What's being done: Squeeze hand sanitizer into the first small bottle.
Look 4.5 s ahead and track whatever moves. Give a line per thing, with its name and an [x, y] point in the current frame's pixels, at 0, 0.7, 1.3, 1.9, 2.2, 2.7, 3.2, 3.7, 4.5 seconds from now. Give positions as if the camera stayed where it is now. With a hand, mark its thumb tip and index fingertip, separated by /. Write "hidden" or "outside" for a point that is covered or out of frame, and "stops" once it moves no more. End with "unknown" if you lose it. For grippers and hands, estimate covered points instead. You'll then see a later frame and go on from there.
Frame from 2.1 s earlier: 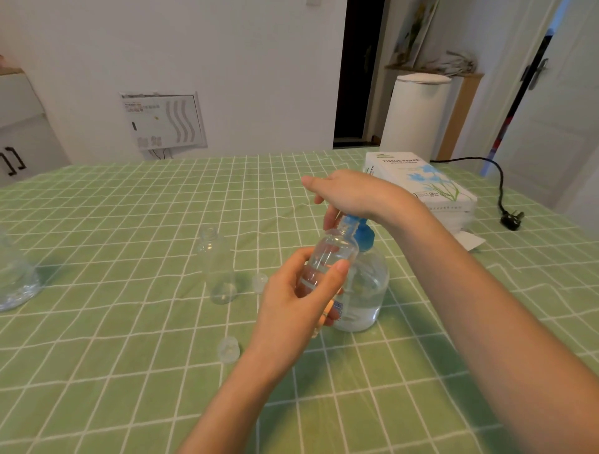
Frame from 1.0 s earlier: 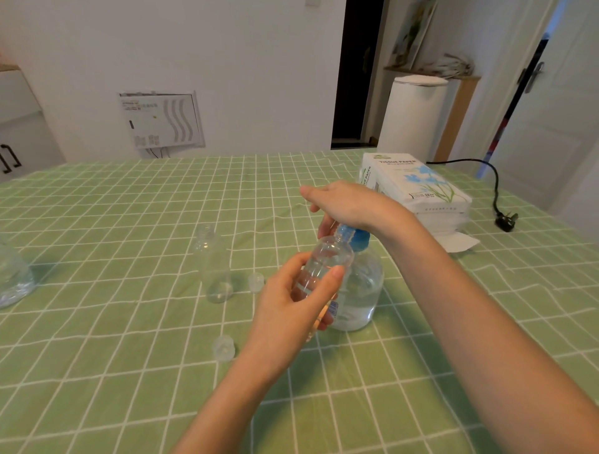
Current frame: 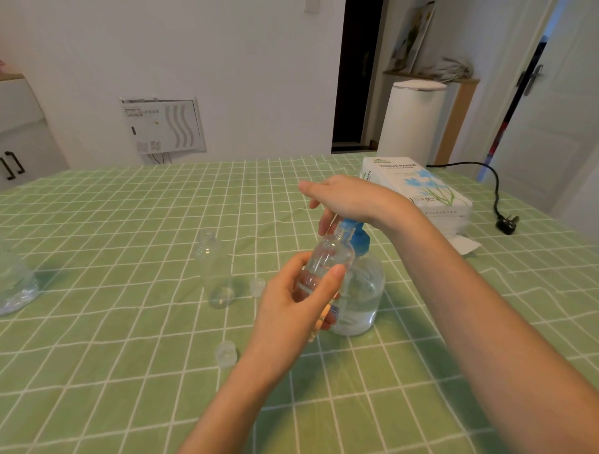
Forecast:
right hand: [299, 179]/[311, 208] [295, 182]/[310, 205] [294, 191]/[309, 208] [293, 194]/[307, 219] [293, 185]/[309, 206] [292, 197]/[307, 220] [295, 184]/[306, 211] [294, 192]/[307, 213] [293, 191]/[307, 214]

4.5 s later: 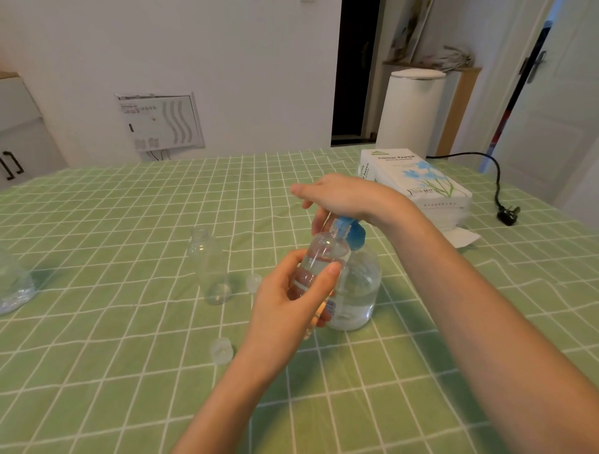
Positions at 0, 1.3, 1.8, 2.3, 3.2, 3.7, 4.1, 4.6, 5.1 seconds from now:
left hand: [342, 268]/[342, 259] [342, 272]/[342, 265] [342, 267]/[341, 257] [343, 272]/[342, 262] [341, 269]/[340, 257] [342, 272]/[339, 262] [342, 269]/[342, 257] [343, 270]/[336, 254] [346, 266]/[328, 238]
right hand: [287, 185]/[303, 208] [290, 193]/[302, 221] [290, 180]/[302, 208] [290, 190]/[302, 214] [290, 181]/[304, 202] [290, 190]/[302, 211] [291, 185]/[301, 206] [290, 186]/[298, 207] [302, 184]/[295, 196]

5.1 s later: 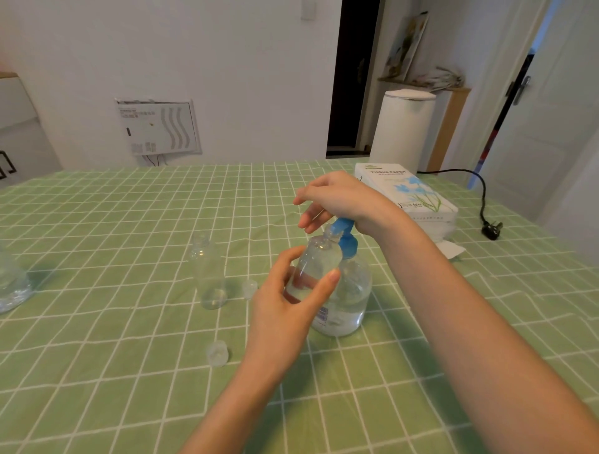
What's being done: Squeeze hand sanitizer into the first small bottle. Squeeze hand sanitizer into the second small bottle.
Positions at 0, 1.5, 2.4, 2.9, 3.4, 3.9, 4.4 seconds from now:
small clear plastic bottle: [314, 266] [197, 313] [118, 304] stops
small clear plastic bottle: [208, 271] [208, 271] [208, 271] [208, 271] [208, 271] [210, 255] [303, 283]
left hand: [339, 274]/[323, 247] [218, 316]/[205, 276] [138, 296]/[118, 276] [142, 324]/[121, 331] [224, 274]/[172, 264] [227, 255]/[209, 241] [327, 293]/[316, 279]
right hand: [299, 196]/[293, 206] [333, 208]/[311, 237] [334, 207]/[311, 229] [335, 207]/[312, 232] [337, 207]/[313, 235] [335, 208]/[311, 235] [335, 208]/[322, 247]

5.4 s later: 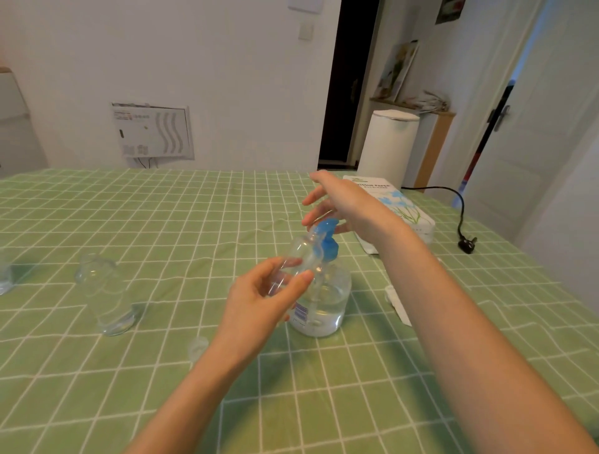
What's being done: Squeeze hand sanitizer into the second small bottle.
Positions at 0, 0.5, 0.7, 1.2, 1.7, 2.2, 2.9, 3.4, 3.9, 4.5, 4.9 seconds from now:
left hand: [309, 276]/[310, 260] [309, 273]/[309, 259] [310, 276]/[310, 260] [309, 283]/[309, 268] [313, 275]/[314, 257] [311, 280]/[312, 265] [315, 278]/[313, 265] [310, 284]/[309, 273] [315, 280]/[312, 266] [314, 277]/[311, 265] [311, 283]/[308, 272]
right hand: [308, 177]/[301, 206] [290, 185]/[295, 222] [294, 192]/[298, 224] [294, 214]/[295, 236] [292, 208]/[293, 229] [291, 217]/[293, 229] [293, 213]/[297, 221] [291, 220]/[295, 227] [291, 215]/[296, 223] [294, 211]/[297, 216] [292, 220]/[294, 223]

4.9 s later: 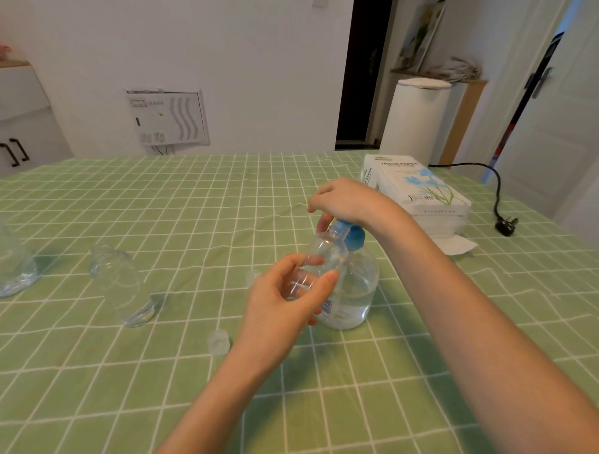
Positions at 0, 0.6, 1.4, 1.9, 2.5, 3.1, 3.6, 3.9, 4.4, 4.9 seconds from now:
small clear plastic bottle: [316, 265] [315, 265] [318, 265] [318, 258] [320, 257] [320, 257] [320, 266] [322, 256] [321, 257] [317, 252]
left hand: [336, 275]/[333, 262] [335, 274]/[331, 263] [337, 275]/[332, 262] [339, 270]/[333, 258] [341, 269]/[336, 254] [343, 268]/[337, 256] [339, 274]/[334, 264] [340, 264]/[336, 254] [340, 264]/[336, 254] [335, 262]/[332, 253]
right hand: [312, 204]/[314, 207] [313, 209]/[316, 210] [311, 206]/[316, 208] [311, 203]/[317, 202] [315, 196]/[319, 196] [313, 196]/[318, 196] [309, 208]/[316, 209] [317, 183]/[320, 189] [316, 182]/[314, 208] [325, 197]/[318, 211]

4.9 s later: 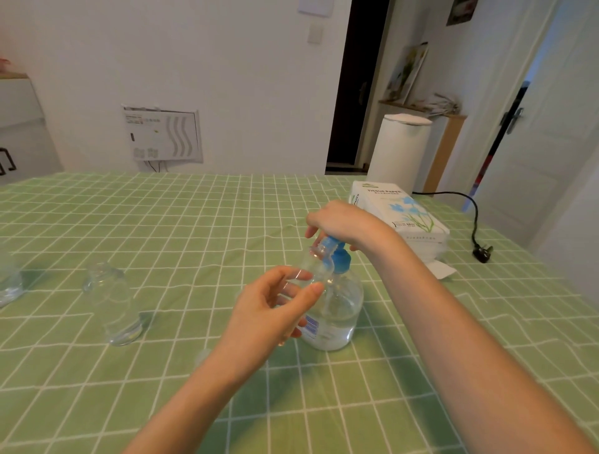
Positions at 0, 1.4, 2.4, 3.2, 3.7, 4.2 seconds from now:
small clear plastic bottle: [305, 275] [305, 287] [306, 280] [307, 283] [308, 281] [307, 287]
left hand: [322, 285]/[320, 277] [321, 296]/[319, 285] [325, 293]/[322, 278] [326, 294]/[322, 281] [326, 294]/[321, 281] [323, 299]/[319, 286]
right hand: [314, 222]/[307, 235] [303, 236]/[306, 238] [304, 223]/[308, 227] [305, 230]/[307, 232] [308, 221]/[312, 223] [302, 232]/[308, 235]

